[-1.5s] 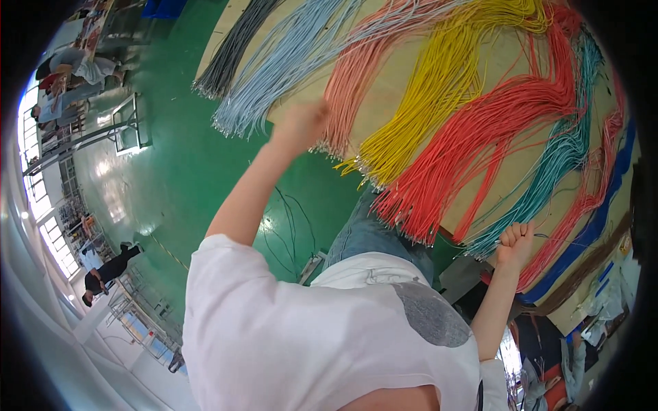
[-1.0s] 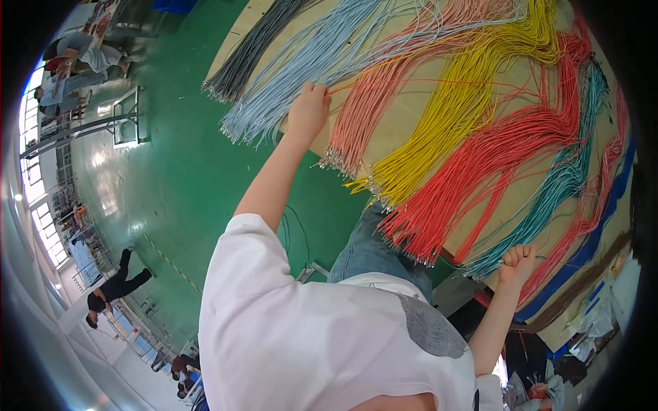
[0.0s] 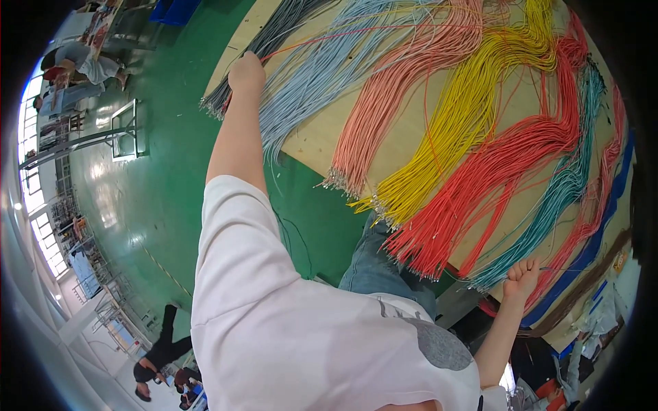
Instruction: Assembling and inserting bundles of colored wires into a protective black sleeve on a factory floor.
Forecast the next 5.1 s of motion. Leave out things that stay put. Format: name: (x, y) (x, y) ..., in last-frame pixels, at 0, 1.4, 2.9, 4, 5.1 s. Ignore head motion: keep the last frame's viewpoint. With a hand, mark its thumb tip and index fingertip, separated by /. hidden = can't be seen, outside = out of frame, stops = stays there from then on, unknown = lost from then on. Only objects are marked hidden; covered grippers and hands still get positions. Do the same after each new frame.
bundle of multicolored wires: (278, 52) outside (517, 390) outside (501, 363)
left hand: (259, 65)/(252, 65) outside/(321, 12) (506, 401)/(506, 397) outside (503, 370)/(498, 371)
right hand: (540, 256)/(530, 270) (539, 278)/(529, 289) (509, 397)/(508, 390) (359, 404)/(359, 403) (475, 368)/(472, 367)

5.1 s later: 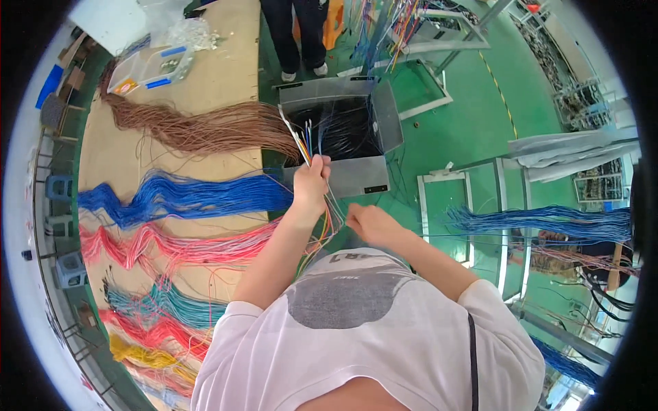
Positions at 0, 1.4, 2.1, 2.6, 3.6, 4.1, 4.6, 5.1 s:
bundle of multicolored wires: (317, 185) (320, 174) (354, 150) (368, 170) (364, 168) (363, 171) (359, 153) (391, 185)
black protective sleeve: hidden hidden outside (426, 77) (357, 96) (371, 107) (449, 103) (473, 101)
left hand: (321, 157)/(329, 162) (316, 180)/(336, 185) (359, 153)/(359, 177) (373, 178)/(374, 196) (373, 165)/(346, 138) (377, 175)/(378, 181) (371, 159)/(374, 177) (389, 189)/(401, 190)
right hand: (351, 222)/(356, 219) (338, 151)/(340, 146) (368, 106)/(346, 99) (396, 139)/(364, 140) (364, 168)/(356, 161) (379, 157)/(355, 137) (420, 106)/(411, 124) (487, 83)/(472, 89)

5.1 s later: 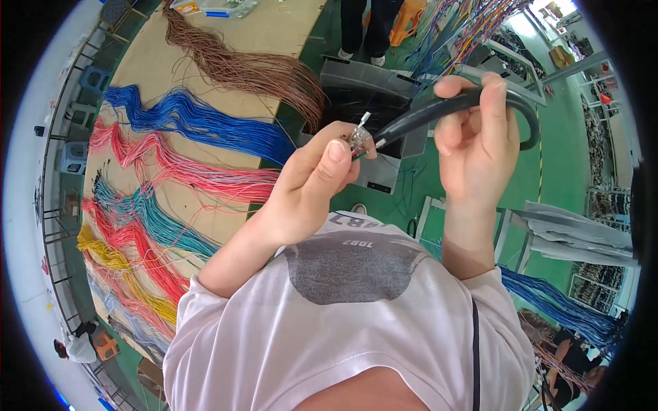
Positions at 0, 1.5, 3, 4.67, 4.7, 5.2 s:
bundle of multicolored wires: (356, 144) (337, 163) (360, 157) (305, 220) (304, 228) (339, 121)
black protective sleeve: (478, 98) (436, 102) (472, 120) (383, 100) (382, 93) (396, 64)
left hand: (347, 141)/(369, 158) (356, 170)/(358, 157) (355, 163)/(354, 155) (302, 108)/(351, 136) (301, 105)/(358, 131) (336, 131)/(354, 146)
right hand: (500, 84)/(481, 84) (415, 107)/(398, 123) (406, 124)/(405, 117) (336, 122)/(329, 133) (336, 120)/(328, 132) (390, 43)/(361, 60)

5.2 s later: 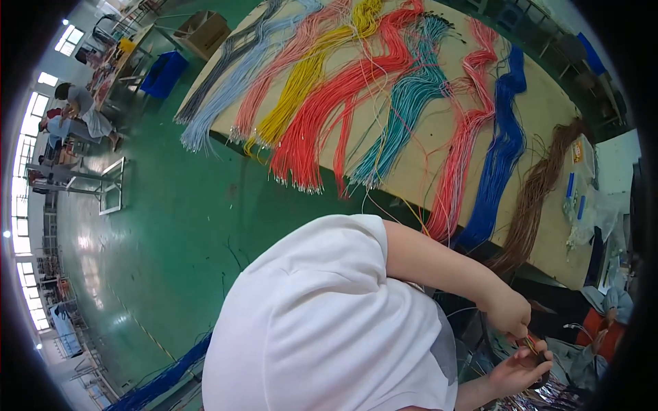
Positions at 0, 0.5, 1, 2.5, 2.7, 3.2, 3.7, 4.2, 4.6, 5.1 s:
bundle of multicolored wires: (524, 339) (526, 357) (513, 367) (518, 381) (530, 323) (493, 386) (487, 403) (498, 387) (500, 346) outside
black protective sleeve: (539, 368) (533, 372) outside (518, 408) outside outside outside outside outside outside
left hand: (521, 338)/(505, 343) (525, 360)/(505, 358) (511, 360)/(495, 355) (514, 383)/(510, 378) (512, 381)/(520, 377) (492, 384)/(483, 377) (487, 401)/(481, 393) (497, 385)/(489, 375) (511, 370)/(497, 365) outside
right hand: (549, 365)/(546, 350) (556, 400)/(543, 399) outside outside outside outside outside outside (519, 396)/(515, 387) unknown

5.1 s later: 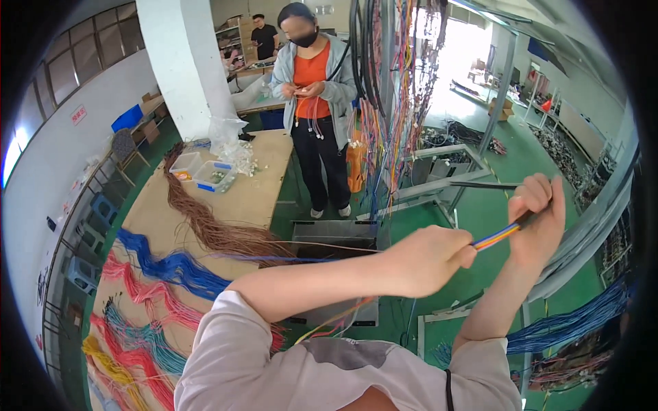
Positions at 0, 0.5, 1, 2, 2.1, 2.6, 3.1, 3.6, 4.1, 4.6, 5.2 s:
bundle of multicolored wires: (493, 238) (372, 244) (341, 255) (339, 272) (344, 278) (314, 318) (323, 330) (290, 318) (284, 316) (291, 317) (328, 299)
black protective sleeve: (499, 187) (420, 207) (418, 202) (414, 224) (411, 231) (405, 243) (375, 278) (269, 266) (255, 264) (248, 249) (328, 222)
left hand: (472, 253)/(457, 266) (354, 266)/(356, 278) (328, 255)/(338, 272) (320, 269)/(331, 292) (329, 278)/(336, 297) (324, 282)/(327, 300) (322, 337)/(321, 346) (291, 317)/(299, 322) (279, 308)/(289, 312) (280, 290)/(287, 294) (336, 250)/(338, 261)
right hand: (555, 175)/(550, 198) (433, 174)/(430, 200) (377, 188)/(379, 221) (386, 206)/(391, 239) (390, 212)/(391, 245) (362, 227)/(359, 259) (374, 236)/(377, 242) (258, 260)/(260, 264) (259, 281)/(265, 290) (253, 260)/(260, 272) (320, 215)/(323, 229)

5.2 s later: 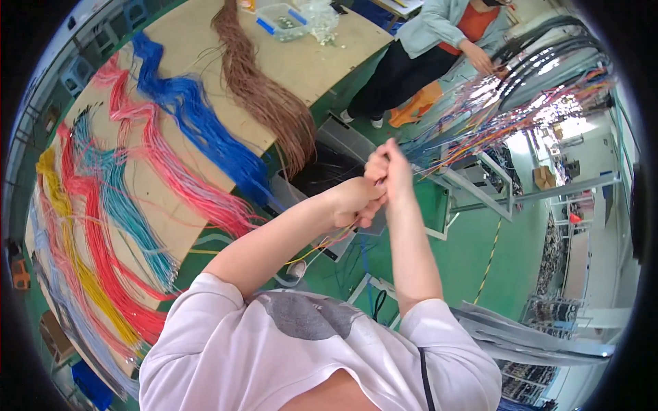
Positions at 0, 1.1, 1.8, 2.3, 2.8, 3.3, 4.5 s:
bundle of multicolored wires: (344, 231) (414, 249) (428, 223) (467, 178) (463, 214) (427, 225) (349, 285)
black protective sleeve: (396, 152) (499, 222) (498, 182) (504, 194) (511, 209) (562, 231) (413, 184)
left hand: (388, 188)/(384, 201) (448, 248)/(437, 254) (499, 201)/(484, 210) (534, 159)/(524, 170) (464, 222)/(454, 237) (490, 218)/(477, 234) (415, 38)/(424, 45)
right hand: (392, 138)/(386, 155) (495, 212)/(480, 222) (529, 156)/(527, 167) unknown

